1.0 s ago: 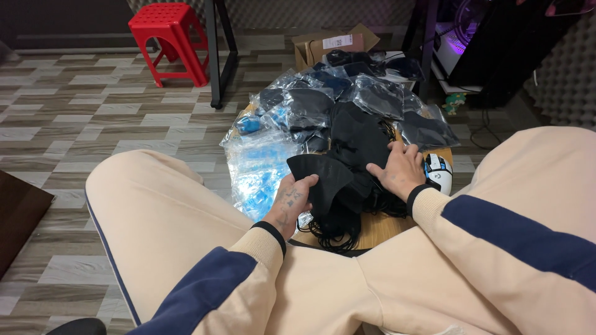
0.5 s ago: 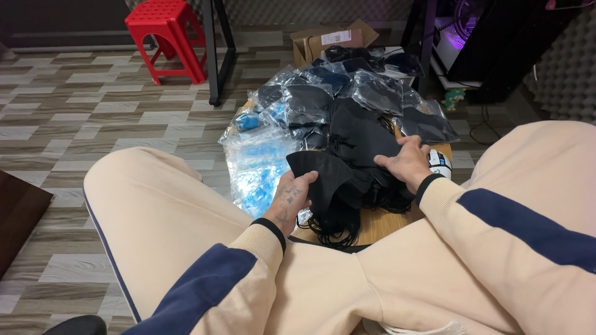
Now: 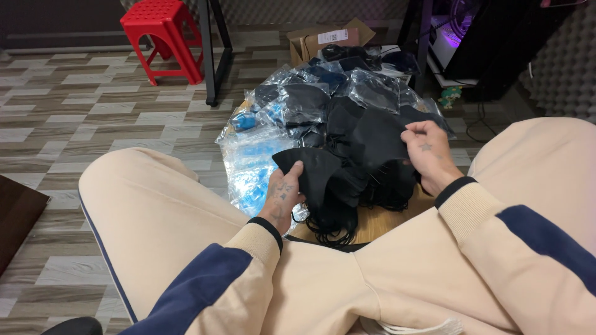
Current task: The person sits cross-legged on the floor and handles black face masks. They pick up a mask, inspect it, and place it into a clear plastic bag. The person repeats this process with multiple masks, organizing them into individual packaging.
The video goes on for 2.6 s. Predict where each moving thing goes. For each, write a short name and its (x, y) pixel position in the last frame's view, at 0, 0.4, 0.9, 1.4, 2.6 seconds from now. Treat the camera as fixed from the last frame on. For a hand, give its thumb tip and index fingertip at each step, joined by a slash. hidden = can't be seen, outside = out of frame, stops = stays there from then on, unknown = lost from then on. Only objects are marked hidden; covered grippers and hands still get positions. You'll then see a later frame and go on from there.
stack of black face masks: (322, 183) (327, 194) (329, 193) (333, 191) (327, 192)
single black face mask: (382, 140) (335, 180) (336, 182) (337, 182) (325, 183)
left hand: (304, 160)/(296, 167) (324, 153)/(327, 167) (328, 157)/(333, 175) (312, 148)/(326, 143) (310, 173)/(322, 174)
right hand: (404, 132)/(406, 130) (351, 168)/(352, 163) (349, 167)/(351, 159) (357, 165)/(348, 164) (374, 148)/(376, 142)

